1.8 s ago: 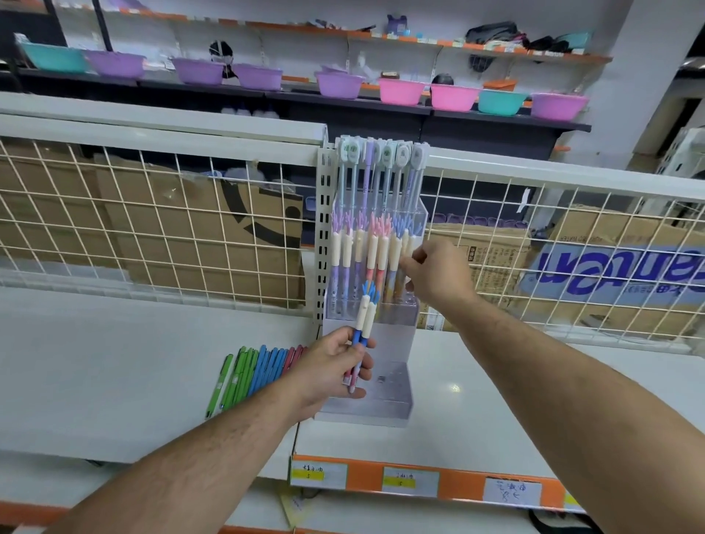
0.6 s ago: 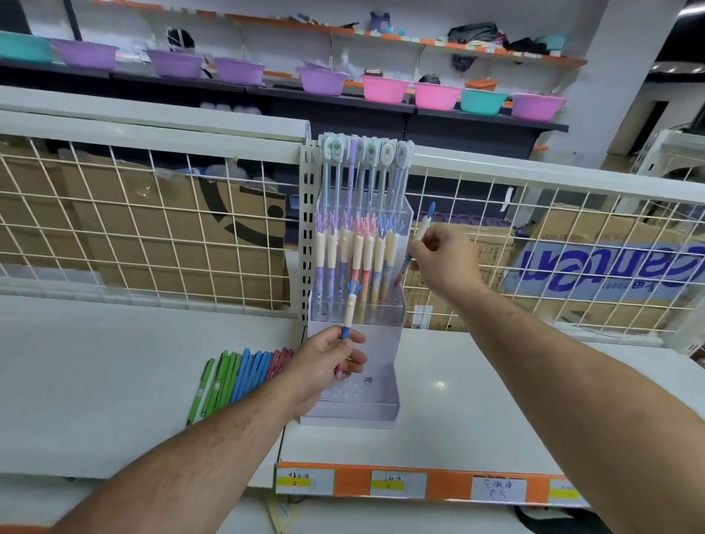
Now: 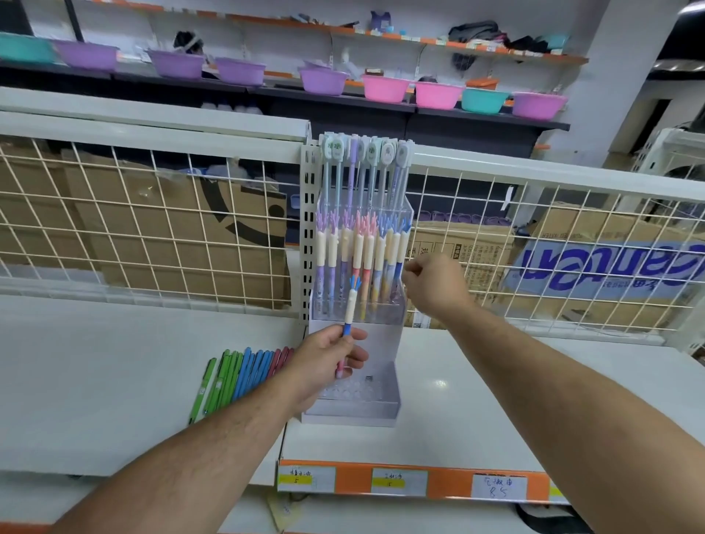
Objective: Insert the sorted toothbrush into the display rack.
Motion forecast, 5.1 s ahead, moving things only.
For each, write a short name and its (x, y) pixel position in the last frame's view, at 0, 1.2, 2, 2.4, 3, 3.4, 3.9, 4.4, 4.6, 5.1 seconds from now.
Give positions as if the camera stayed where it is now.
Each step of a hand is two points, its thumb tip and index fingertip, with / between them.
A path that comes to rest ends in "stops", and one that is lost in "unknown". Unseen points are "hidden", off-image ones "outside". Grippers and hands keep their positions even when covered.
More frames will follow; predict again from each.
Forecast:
blue and cream pen: (347, 327) (413, 254) (405, 261) (400, 267) (400, 267) (400, 267) hidden hidden hidden hidden
left hand: (348, 340)/(364, 338) (351, 350)/(355, 338) (355, 354)/(358, 342) (350, 355)/(352, 339) (288, 387)/(288, 378) (211, 396)/(199, 387) (202, 400)/(189, 385) (194, 396)/(187, 394) (197, 389)/(189, 391) (191, 388)/(187, 387)
right hand: (412, 273)/(403, 282) (411, 251)/(414, 262) (405, 270)/(413, 286) (389, 306)/(403, 319) (316, 366)/(320, 351) (240, 400)/(243, 389) (242, 413)/(243, 410) (238, 416)/(237, 416) stops

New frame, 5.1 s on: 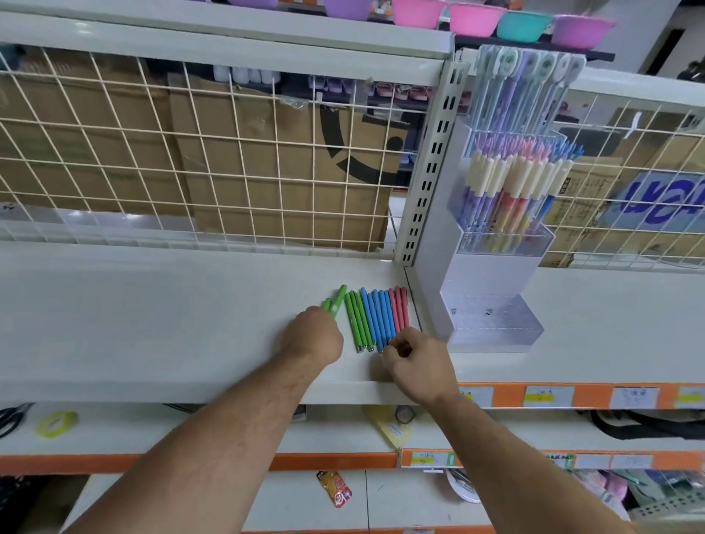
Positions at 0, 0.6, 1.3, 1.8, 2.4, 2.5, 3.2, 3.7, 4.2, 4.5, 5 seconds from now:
green pen: hidden (398, 297) (459, 306) (497, 272) (466, 284) (464, 287) stops
green pen: hidden hidden (452, 308) (436, 322) (429, 321) (428, 321) (427, 322) (432, 326) (503, 260) (480, 282) (466, 300)
green pen: hidden hidden (440, 309) (423, 324) (418, 324) (417, 324) (417, 323) (421, 325) (419, 325) stops
left hand: (325, 327)/(318, 326) (378, 320)/(387, 333) (449, 320)/(455, 321) (431, 336)/(435, 338) (424, 338)/(431, 338) (424, 343)/(431, 340) (424, 345)/(430, 341) (429, 345)/(435, 340) (425, 338)/(433, 339) stops
right hand: (386, 347)/(388, 349) (390, 301)/(399, 317) (453, 308)/(462, 315) (493, 271)/(500, 275) (467, 285)/(469, 289) (464, 288)/(467, 293) (460, 292)/(462, 298) (457, 312)/(459, 318) (499, 257)/(503, 266) (477, 275)/(481, 282) (466, 294)/(472, 304)

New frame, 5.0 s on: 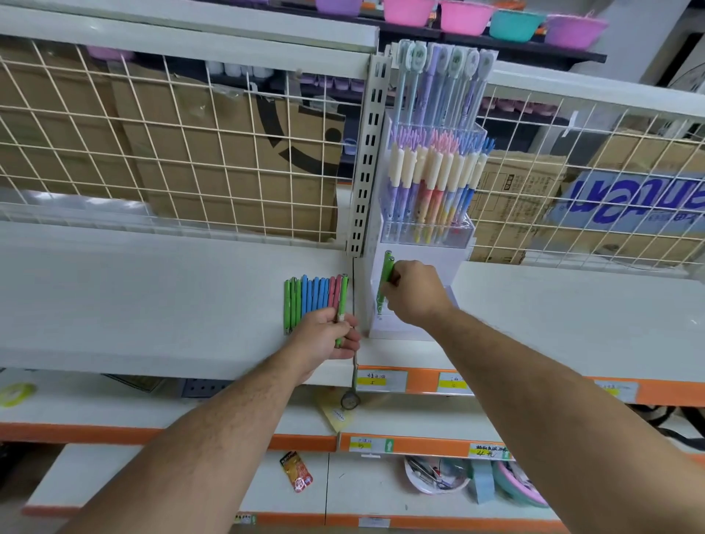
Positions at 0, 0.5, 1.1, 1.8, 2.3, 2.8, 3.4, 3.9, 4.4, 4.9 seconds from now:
green pen: (342, 309) (344, 307) (371, 287) (391, 278) (387, 289) (382, 298) (386, 294) stops
left hand: (346, 327)/(354, 324) (349, 325)/(356, 324) (367, 318)/(373, 320) (334, 343)/(338, 342) (331, 344)/(337, 344) (332, 344)/(337, 342) (331, 347)/(339, 345) (280, 320)/(279, 327) (298, 310)/(275, 302) (286, 314)/(268, 300)
right hand: (388, 282)/(393, 291) (388, 288)/(395, 296) (370, 294)/(380, 304) (396, 277)/(397, 286) (394, 288)/(392, 296) (390, 292)/(392, 304) (382, 317)/(389, 319) (329, 330)/(335, 330) (322, 334)/(328, 337) (323, 337)/(327, 339)

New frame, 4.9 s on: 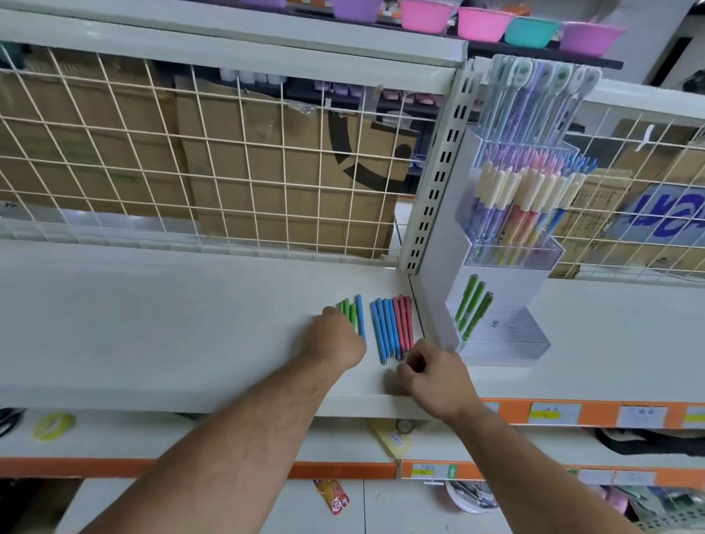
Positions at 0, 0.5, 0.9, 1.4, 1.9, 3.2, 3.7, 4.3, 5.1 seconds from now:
green pen: hidden hidden hidden hidden (401, 321) (531, 328) (501, 286) (482, 303) (485, 304)
green pen: hidden hidden hidden hidden (393, 352) (443, 329) (439, 337) (443, 339) (451, 343)
green pen: hidden hidden hidden hidden (381, 345) (433, 332) (430, 345) (432, 347) (437, 351)
left hand: (355, 340)/(335, 324) (354, 335)/(342, 331) (342, 338)/(336, 316) (330, 350)/(329, 333) (390, 348)/(403, 351) (441, 331)/(449, 333) (437, 343)/(442, 343) (439, 346)/(445, 343) (447, 351)/(455, 348)
right hand: (403, 365)/(409, 368) (401, 363)/(406, 367) (400, 363)/(407, 368) (399, 363)/(407, 367) (395, 322)/(399, 336) (522, 316)/(520, 314) (495, 277)/(494, 277) (483, 298)/(490, 305) (484, 337)/(487, 346)

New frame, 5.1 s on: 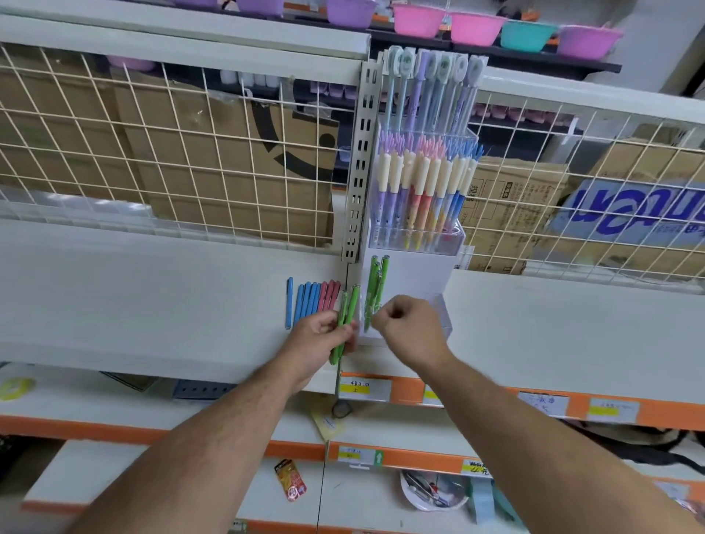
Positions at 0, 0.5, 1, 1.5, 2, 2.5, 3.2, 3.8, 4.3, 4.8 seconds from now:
green pen: (348, 320) (395, 305) (392, 280) (388, 279) (381, 295) (379, 297) (379, 297) hidden hidden hidden
green pen: (338, 328) (339, 326) (338, 324) (338, 325) (338, 325) (340, 325) (402, 281) (383, 302) stops
left hand: (349, 329)/(356, 326) (347, 328)/(356, 324) (344, 326)/(354, 324) (344, 325)/(354, 324) (344, 325)/(355, 324) (348, 324)/(358, 323) (323, 347)/(330, 350) (323, 346)/(328, 350) (323, 347)/(328, 351) (317, 347)/(321, 354)
right hand: (379, 316)/(379, 323) (399, 297)/(405, 308) (398, 271)/(401, 276) (394, 271)/(397, 276) (388, 287)/(387, 292) (387, 305)/(386, 315) (405, 262)/(414, 275) (382, 287)/(390, 297) (384, 295)/(390, 298) (355, 343)/(359, 351)

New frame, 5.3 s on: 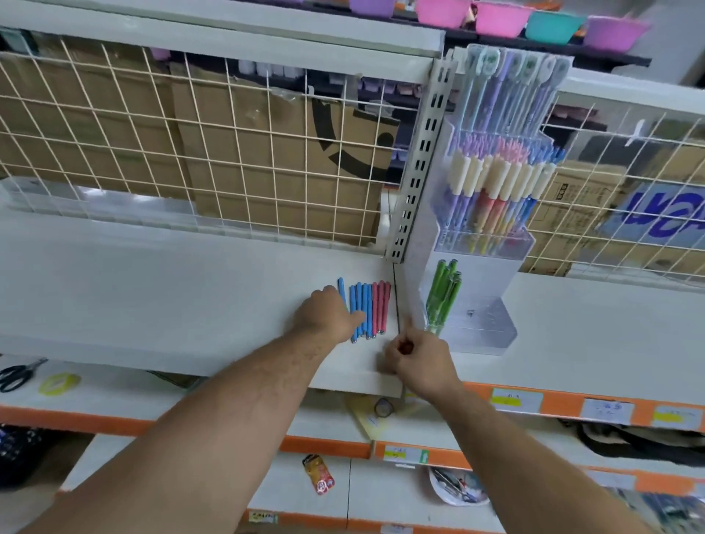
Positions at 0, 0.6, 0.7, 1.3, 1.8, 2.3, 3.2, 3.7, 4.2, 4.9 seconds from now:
blue pen: hidden hidden hidden hidden (377, 297) (439, 331) (473, 274) (458, 289) stops
bunch of blue pens: (356, 309) (343, 301) (343, 301) (333, 298) (363, 313) (407, 327) (400, 324) (401, 325) (401, 325) (411, 335)
left hand: (362, 310)/(335, 306) (346, 319)/(334, 305) (345, 318)/(332, 301) (324, 313)/(323, 299) (366, 310)/(369, 312) (415, 327)/(421, 323) (402, 325)/(406, 324) (404, 326)/(408, 325) (406, 326)/(408, 327) (408, 339)/(412, 338)
right hand: (393, 346)/(394, 354) (391, 350)/(391, 356) (391, 349)/(391, 355) (389, 348)/(391, 355) (393, 329)/(395, 340) (432, 319)/(442, 327) (470, 267)/(477, 272) (458, 282)/(462, 287) (458, 289)/(461, 291) (412, 326)/(409, 327)

